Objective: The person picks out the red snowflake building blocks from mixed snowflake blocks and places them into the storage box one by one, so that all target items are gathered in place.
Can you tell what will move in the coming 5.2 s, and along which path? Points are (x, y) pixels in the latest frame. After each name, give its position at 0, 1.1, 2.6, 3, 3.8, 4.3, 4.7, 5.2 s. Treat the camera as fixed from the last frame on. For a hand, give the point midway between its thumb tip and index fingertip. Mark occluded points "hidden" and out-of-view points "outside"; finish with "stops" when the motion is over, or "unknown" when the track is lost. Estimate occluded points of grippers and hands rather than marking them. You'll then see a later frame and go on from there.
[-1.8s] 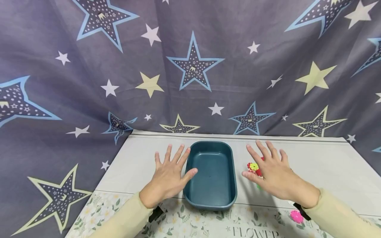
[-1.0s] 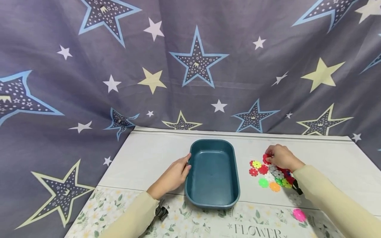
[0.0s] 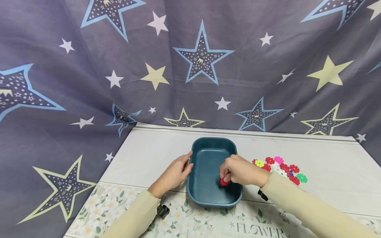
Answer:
red snowflake block: (224, 181) (224, 193) stops
red snowflake block: (270, 161) (270, 161) (269, 160) (270, 159) (244, 160) (223, 177) (222, 181) (222, 181)
right hand: (220, 178) (217, 184) (263, 161) (264, 162) (241, 160) (219, 174) (221, 176) (223, 168)

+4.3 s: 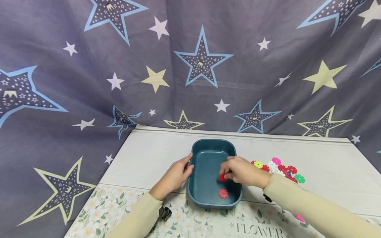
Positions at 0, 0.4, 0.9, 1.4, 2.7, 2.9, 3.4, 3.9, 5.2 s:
red snowflake block: (254, 163) (254, 163) (254, 163) (254, 163) (242, 163) (227, 169) (220, 171) stops
red snowflake block: (265, 169) (265, 169) (265, 169) (265, 169) (265, 169) (265, 169) (265, 169) (265, 169) (262, 161)
right hand: (219, 175) (221, 176) (223, 168) (257, 164) (238, 163) (223, 167) (218, 168) (219, 167) (257, 163)

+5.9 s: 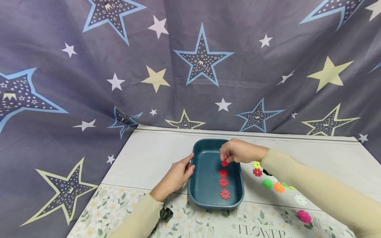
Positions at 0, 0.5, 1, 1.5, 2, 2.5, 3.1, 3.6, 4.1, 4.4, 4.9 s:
red snowflake block: (257, 172) (257, 172) (257, 172) (257, 172) (257, 172) (258, 173) (261, 175) (252, 155) (225, 152) (221, 154) (221, 155)
right hand: (221, 161) (217, 160) (216, 160) (223, 155) (253, 163) (252, 174) (254, 176) (248, 156) (220, 150) stops

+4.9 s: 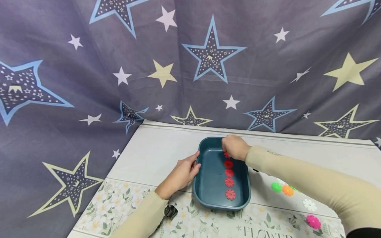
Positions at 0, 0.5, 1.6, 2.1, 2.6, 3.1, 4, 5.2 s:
red snowflake block: hidden hidden (299, 175) (290, 173) (278, 175) (277, 175) (224, 184) (216, 195)
right hand: (226, 150) (227, 148) (296, 176) (285, 176) (276, 175) (274, 176) (220, 180) (250, 158)

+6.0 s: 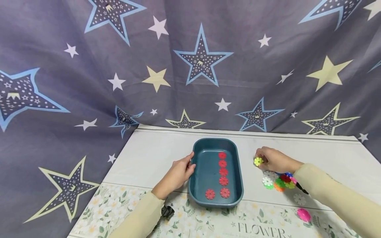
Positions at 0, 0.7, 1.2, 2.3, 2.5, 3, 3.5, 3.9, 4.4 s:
red snowflake block: hidden (278, 164) (276, 169) (213, 178) (211, 181) stops
right hand: (253, 163) (273, 164) (273, 168) (208, 176) (205, 178) (205, 179) (246, 159) (272, 170) (268, 166)

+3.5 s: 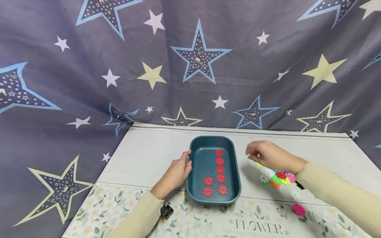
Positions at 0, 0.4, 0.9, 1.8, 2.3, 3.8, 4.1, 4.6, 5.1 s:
red snowflake block: (270, 164) (270, 164) (268, 162) (250, 159) (225, 167) (207, 171) stops
right hand: (243, 157) (269, 167) (264, 163) (247, 161) (221, 167) (224, 152) (258, 159) (276, 174) (276, 173)

